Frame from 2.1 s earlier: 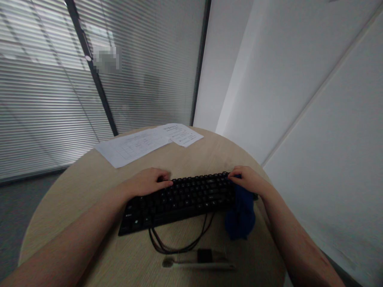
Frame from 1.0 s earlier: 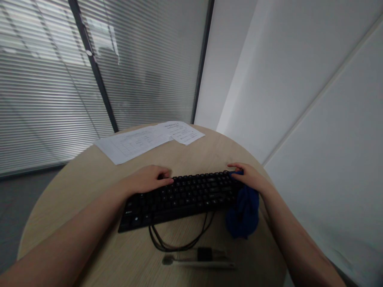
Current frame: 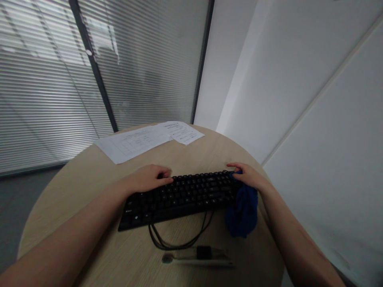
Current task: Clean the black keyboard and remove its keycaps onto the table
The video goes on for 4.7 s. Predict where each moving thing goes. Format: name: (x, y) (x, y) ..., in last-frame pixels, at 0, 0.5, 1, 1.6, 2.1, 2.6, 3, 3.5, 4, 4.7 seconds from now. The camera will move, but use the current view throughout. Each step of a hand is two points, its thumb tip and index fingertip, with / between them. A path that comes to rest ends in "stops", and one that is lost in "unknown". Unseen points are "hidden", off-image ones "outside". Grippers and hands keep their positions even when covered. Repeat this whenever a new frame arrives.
right hand: (235, 176)/(227, 166) (235, 175)/(230, 167) (236, 176)/(229, 166) (235, 175)/(230, 166) (237, 175)/(230, 167) (235, 174)/(230, 166) (234, 174)/(229, 167) (236, 175)/(230, 168) (239, 175)/(233, 167) (240, 175)/(235, 163)

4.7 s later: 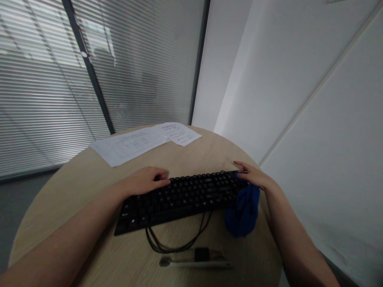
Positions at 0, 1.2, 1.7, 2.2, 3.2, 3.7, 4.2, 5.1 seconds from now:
blue cleaning cloth: (243, 210) (246, 210) (245, 210) (246, 211) (246, 211) (246, 210) (234, 215) (197, 229)
left hand: (170, 181)/(159, 185) (170, 181)/(160, 185) (170, 181)/(160, 185) (170, 182)/(160, 185) (169, 181)/(160, 185) (167, 181)/(157, 184) (158, 174)/(147, 181) (147, 180)/(150, 181)

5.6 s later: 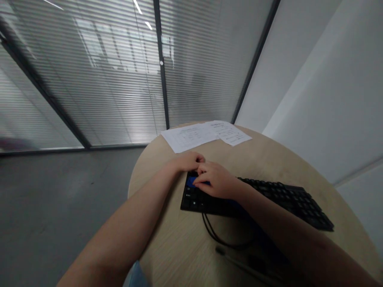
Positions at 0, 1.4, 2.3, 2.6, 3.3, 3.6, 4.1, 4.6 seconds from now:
blue cleaning cloth: (251, 227) (253, 198) (238, 208) (240, 209) (245, 209) (245, 210) (247, 213) (253, 212)
left hand: (201, 169)/(201, 169) (201, 171)/(200, 171) (206, 165)/(200, 170) (207, 165)/(200, 170) (205, 166)/(199, 169) (208, 165)/(199, 169) stops
right hand: (197, 184)/(195, 186) (193, 188)/(187, 187) (203, 184)/(200, 188) (202, 185)/(199, 190) (207, 179)/(207, 185) (206, 186)/(205, 189) (205, 185)/(205, 189) (213, 178)/(213, 184)

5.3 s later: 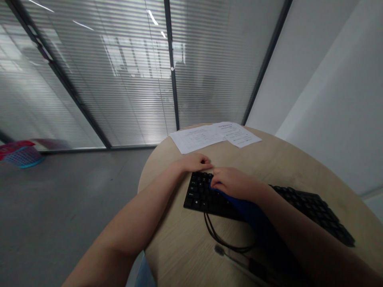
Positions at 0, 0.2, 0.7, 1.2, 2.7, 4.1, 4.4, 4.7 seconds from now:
blue cleaning cloth: (254, 218) (255, 218) (256, 219) (270, 227) (260, 224) (260, 224) (260, 224) (261, 227)
left hand: (213, 167)/(203, 169) (213, 167)/(203, 169) (213, 167)/(203, 169) (213, 167)/(202, 169) (212, 187)/(215, 181) stops
right hand: (214, 185)/(213, 190) (214, 185)/(212, 190) (214, 185)/(212, 190) (249, 189)/(245, 195) (217, 185)/(215, 187) stops

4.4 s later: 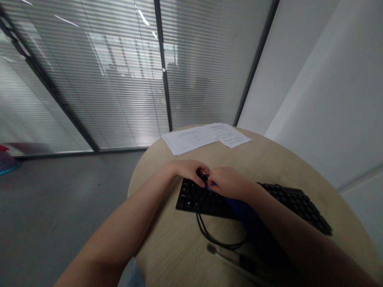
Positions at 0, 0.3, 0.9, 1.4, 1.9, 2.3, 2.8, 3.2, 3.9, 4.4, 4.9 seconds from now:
blue cleaning cloth: (250, 222) (252, 224) (255, 221) (262, 219) (264, 226) (265, 230) (269, 232) stops
right hand: (210, 185)/(210, 188) (209, 185)/(210, 188) (222, 182)/(218, 184) (250, 152)/(250, 153) unknown

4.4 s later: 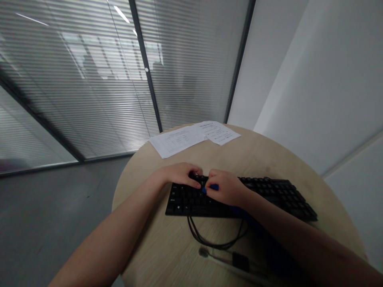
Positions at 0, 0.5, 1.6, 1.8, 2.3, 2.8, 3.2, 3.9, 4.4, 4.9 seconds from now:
right hand: (208, 189)/(207, 192) (207, 190)/(206, 193) (207, 190)/(206, 192) (208, 190)/(206, 192) (211, 191)/(209, 193) (215, 190)/(215, 194) (214, 190)/(214, 194) (211, 189)/(212, 194) (219, 183)/(217, 186) (220, 189)/(218, 191)

